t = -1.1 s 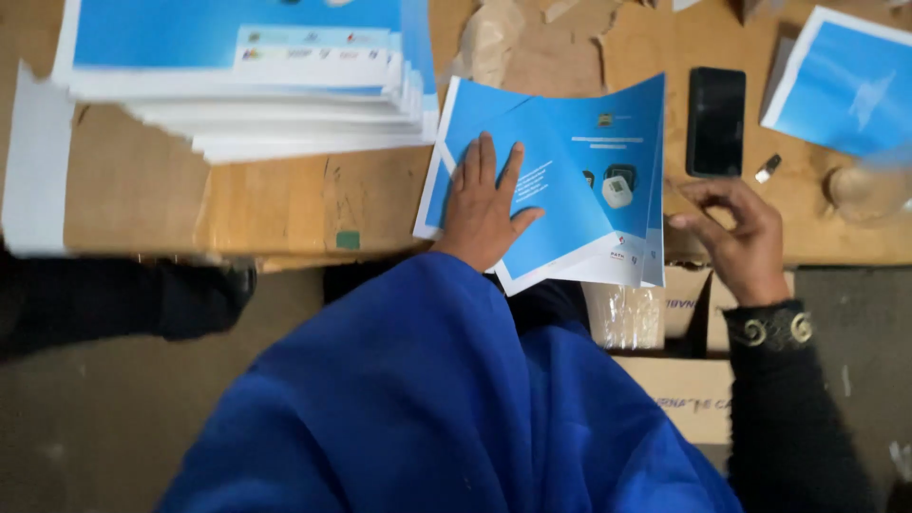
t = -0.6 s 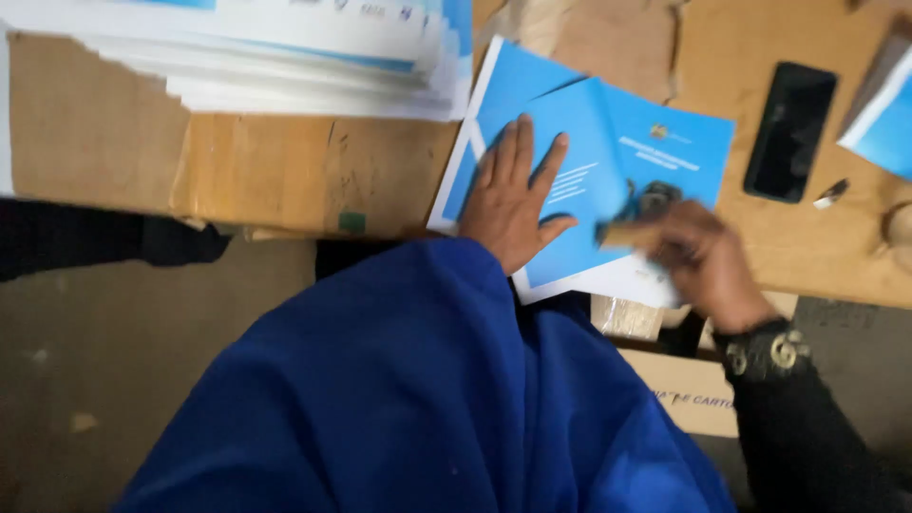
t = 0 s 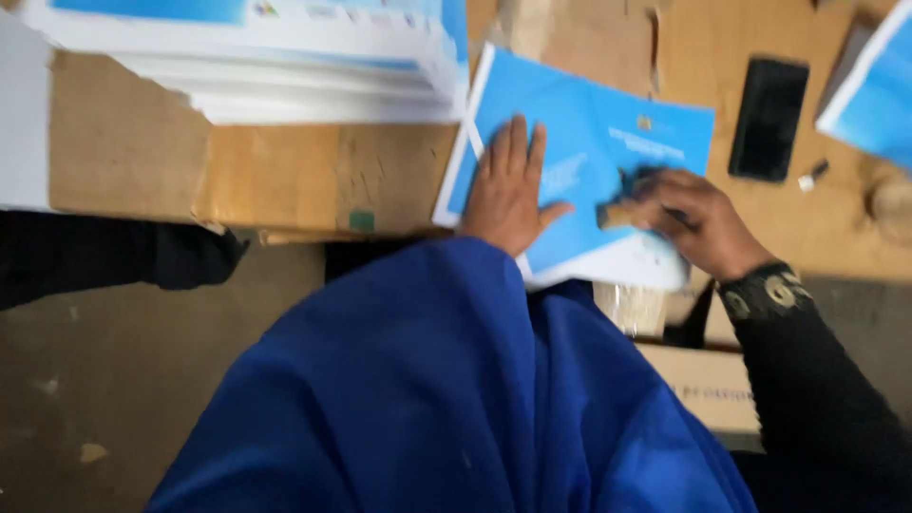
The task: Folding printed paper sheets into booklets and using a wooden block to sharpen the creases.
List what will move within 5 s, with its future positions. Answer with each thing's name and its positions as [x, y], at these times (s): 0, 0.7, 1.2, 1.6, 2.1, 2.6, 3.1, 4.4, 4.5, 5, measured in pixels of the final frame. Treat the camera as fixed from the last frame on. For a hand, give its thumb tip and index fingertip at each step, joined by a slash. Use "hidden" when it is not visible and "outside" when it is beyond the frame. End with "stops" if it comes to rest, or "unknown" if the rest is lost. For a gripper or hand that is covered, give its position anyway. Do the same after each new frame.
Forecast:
folded blue booklet: [549, 182] [622, 241] outside outside stops
wooden block: [624, 215] [794, 238] stops
set of blue printed sheets: [634, 150] [634, 150] [634, 150] [634, 150] [634, 150] [580, 169] [585, 168] [583, 167] [582, 165] [602, 169]
left hand: [574, 207]/[541, 129] [571, 206]/[538, 122] [566, 203]/[547, 128] [560, 204]/[561, 148] [647, 226]/[662, 204] [564, 274]/[589, 159] [551, 244]/[546, 149] [713, 200]/[677, 180] [706, 199]/[674, 179] [676, 235]/[678, 185]
right hand: [637, 216]/[631, 211] [626, 227]/[640, 205] outside [703, 216]/[691, 198] [659, 287]/[698, 268] [662, 290]/[718, 256] [666, 275]/[707, 260] [683, 282]/[692, 294] [685, 282]/[696, 294] [706, 230]/[710, 218]

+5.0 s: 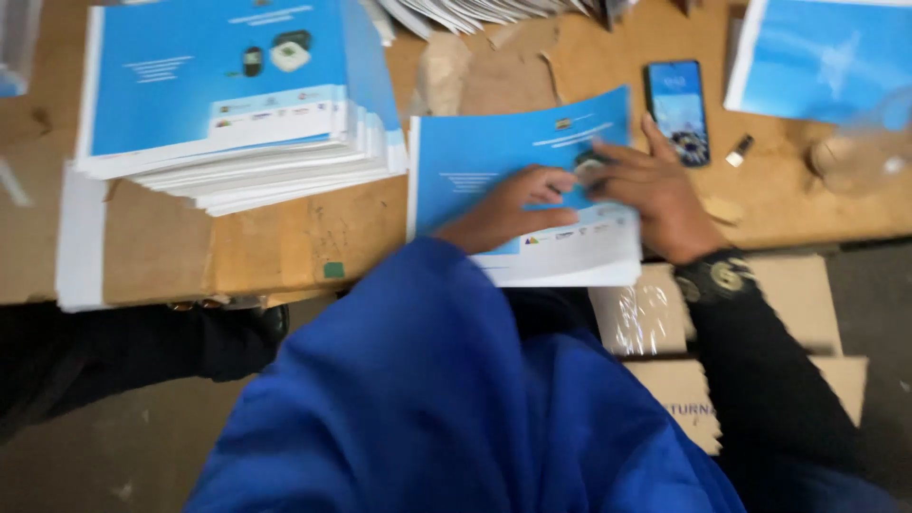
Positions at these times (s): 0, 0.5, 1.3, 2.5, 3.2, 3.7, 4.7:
set of blue printed sheets: [524, 185] [577, 154] [517, 163] [519, 254] [505, 265] [506, 231] [492, 202]
left hand: [572, 220]/[572, 179] [425, 151]/[410, 131] [487, 227]/[476, 206] [487, 270]/[480, 242] [456, 245]/[446, 217] [413, 192]/[430, 186] [510, 213]/[474, 161]
right hand: [592, 209]/[594, 198] [668, 163]/[712, 137] [508, 245]/[526, 204] [556, 251]/[564, 215] [542, 249]/[563, 253] [550, 196]/[563, 185] [652, 211]/[632, 184]

